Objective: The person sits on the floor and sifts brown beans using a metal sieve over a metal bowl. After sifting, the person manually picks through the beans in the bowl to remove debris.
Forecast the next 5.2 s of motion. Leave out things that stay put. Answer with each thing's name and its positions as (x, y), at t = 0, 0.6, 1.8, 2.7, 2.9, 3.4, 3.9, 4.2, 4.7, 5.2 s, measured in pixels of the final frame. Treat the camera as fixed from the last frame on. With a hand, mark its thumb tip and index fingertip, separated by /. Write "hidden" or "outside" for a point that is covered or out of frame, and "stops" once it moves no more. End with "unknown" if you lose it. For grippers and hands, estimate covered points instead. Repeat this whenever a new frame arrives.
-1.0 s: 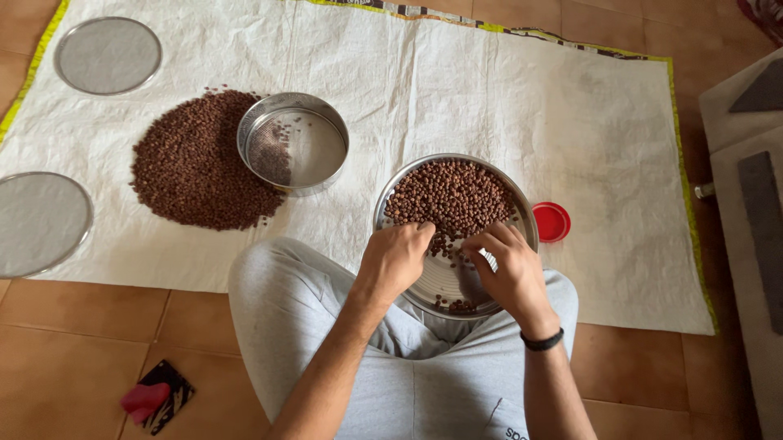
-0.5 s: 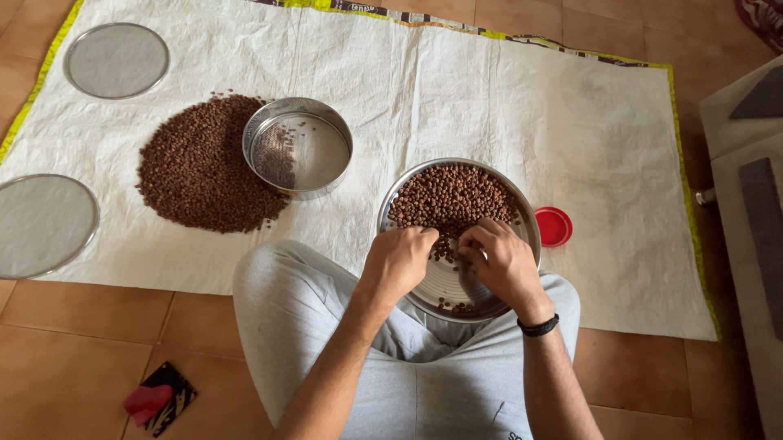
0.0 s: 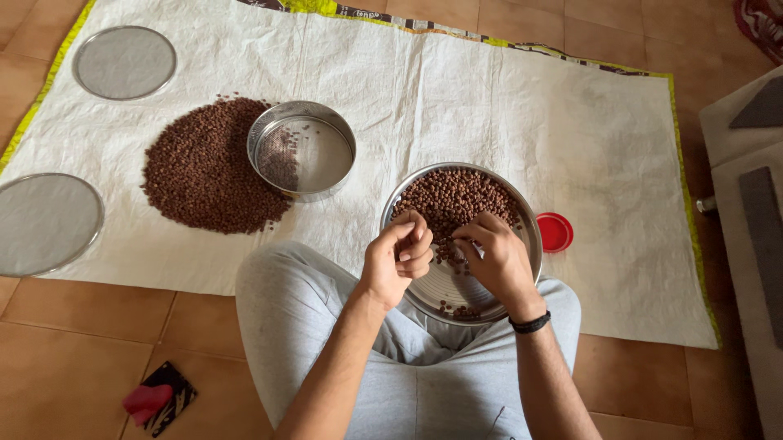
small bunch of brown beans: (448, 253) (444, 249) (447, 251) (457, 253) (462, 256) (462, 258) (463, 259) (465, 258) (458, 259) hidden
left hand: (411, 224)/(414, 238) (418, 230)/(425, 226) (434, 236)/(433, 236) (438, 237)/(444, 244) (446, 240)/(456, 240) (445, 241)/(457, 242) (443, 234)/(450, 239) (446, 235)/(453, 237) (436, 233)/(437, 242) (455, 236)/(464, 234)
right hand: (460, 243)/(458, 234) (456, 243)/(455, 238) (503, 228)/(493, 233) (481, 251)/(475, 239) (478, 253)/(471, 240) (480, 256)/(474, 245) (504, 248)/(500, 241) (491, 249)/(486, 241) (495, 252)/(495, 246) (509, 257)/(504, 250)

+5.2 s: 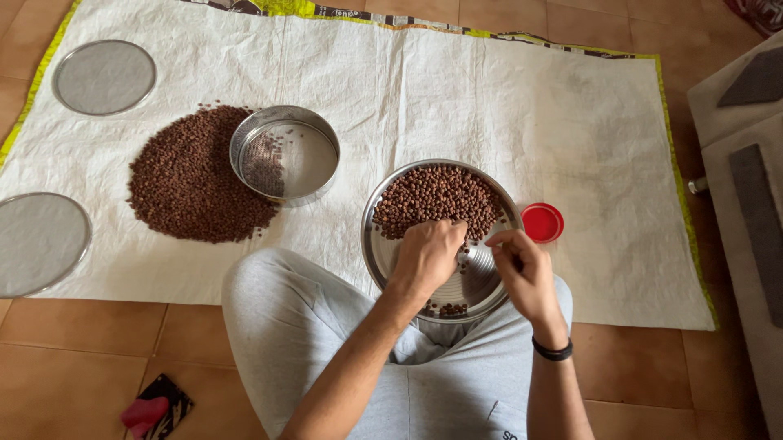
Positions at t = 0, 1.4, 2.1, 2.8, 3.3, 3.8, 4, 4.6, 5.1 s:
left hand: (445, 232)/(454, 229) (391, 240)/(402, 257) (454, 259)/(470, 292) (414, 238)/(419, 243) (418, 244)/(419, 248) (375, 255)/(384, 279) (402, 252)/(408, 269) (411, 245)/(416, 260) (412, 249)/(412, 250)
right hand: (497, 252)/(492, 244) (489, 241)/(489, 239) (490, 273)/(478, 268) (443, 242)/(436, 238) (442, 253)/(435, 246) (500, 246)/(494, 246) (485, 266)/(478, 262) (481, 272)/(477, 262) (577, 234)/(577, 229)

